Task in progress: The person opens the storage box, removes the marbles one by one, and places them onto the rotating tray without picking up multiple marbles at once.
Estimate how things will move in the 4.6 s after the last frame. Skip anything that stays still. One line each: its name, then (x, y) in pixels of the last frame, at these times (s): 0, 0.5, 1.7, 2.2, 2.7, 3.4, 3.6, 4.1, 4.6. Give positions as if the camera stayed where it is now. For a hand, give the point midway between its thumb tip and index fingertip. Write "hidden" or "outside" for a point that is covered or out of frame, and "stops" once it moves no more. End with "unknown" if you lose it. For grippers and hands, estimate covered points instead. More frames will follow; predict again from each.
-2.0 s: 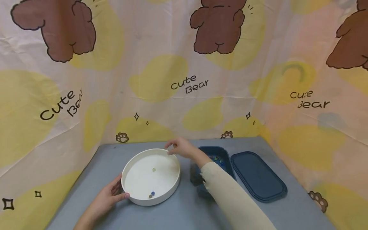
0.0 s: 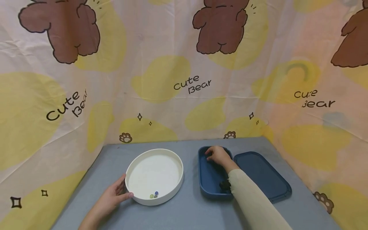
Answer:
clear grayish glass marble: hidden hidden (195, 150) (184, 148) (168, 151) (154, 195) stops
right hand: (204, 157) (204, 158) (192, 150) (181, 149) (165, 152) (157, 159) (161, 155) (180, 148) (204, 148)

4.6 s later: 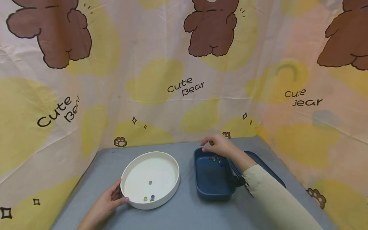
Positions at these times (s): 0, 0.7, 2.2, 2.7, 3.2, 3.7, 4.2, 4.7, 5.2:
blue glass marble: (221, 165) (221, 165) (220, 163) (220, 162) (221, 164) (221, 160) (224, 152) (211, 146) (186, 145)
right hand: (199, 149) (218, 159) (218, 167) (219, 166) (220, 168) (219, 163) (222, 154) (209, 147) (184, 146)

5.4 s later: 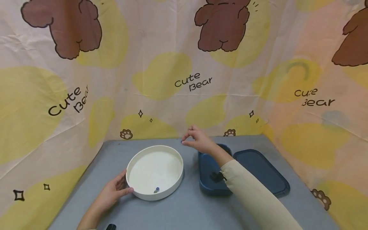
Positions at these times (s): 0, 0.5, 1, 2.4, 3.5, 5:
blue glass marble: (182, 142) (158, 147) (153, 152) (145, 190) stops
right hand: (179, 143) (157, 149) (153, 153) (191, 140) (224, 154) (221, 164)

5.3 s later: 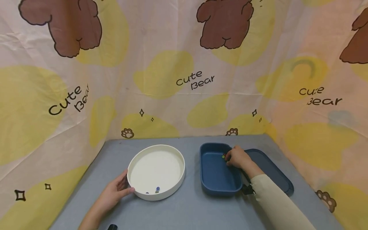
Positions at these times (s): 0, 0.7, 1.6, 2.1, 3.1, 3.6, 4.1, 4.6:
green glass marble: hidden (227, 161) (229, 154) (228, 149) (199, 141) (182, 144) (171, 148) (160, 152)
right hand: (225, 164) (226, 163) (227, 154) (226, 150) (198, 141) (182, 143) (171, 146) (162, 150)

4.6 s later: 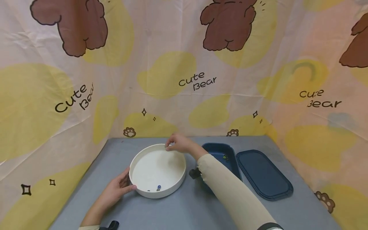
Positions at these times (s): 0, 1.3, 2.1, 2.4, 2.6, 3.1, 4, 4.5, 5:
green glass marble: (166, 148) (146, 191) stops
right hand: (164, 149) (170, 148) (201, 144) (211, 144) (215, 148) (222, 154) (223, 160) (225, 161) (227, 163)

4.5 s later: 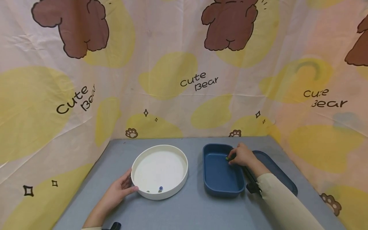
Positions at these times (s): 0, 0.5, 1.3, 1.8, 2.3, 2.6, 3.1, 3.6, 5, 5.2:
reddish glass marble: (229, 158) (230, 159) (231, 155) (229, 150) (223, 146) (220, 145) (213, 144) (196, 143) (167, 148) (164, 149)
right hand: (227, 162) (229, 164) (230, 156) (227, 151) (220, 147) (218, 146) (210, 145) (194, 144) (165, 149) (162, 151)

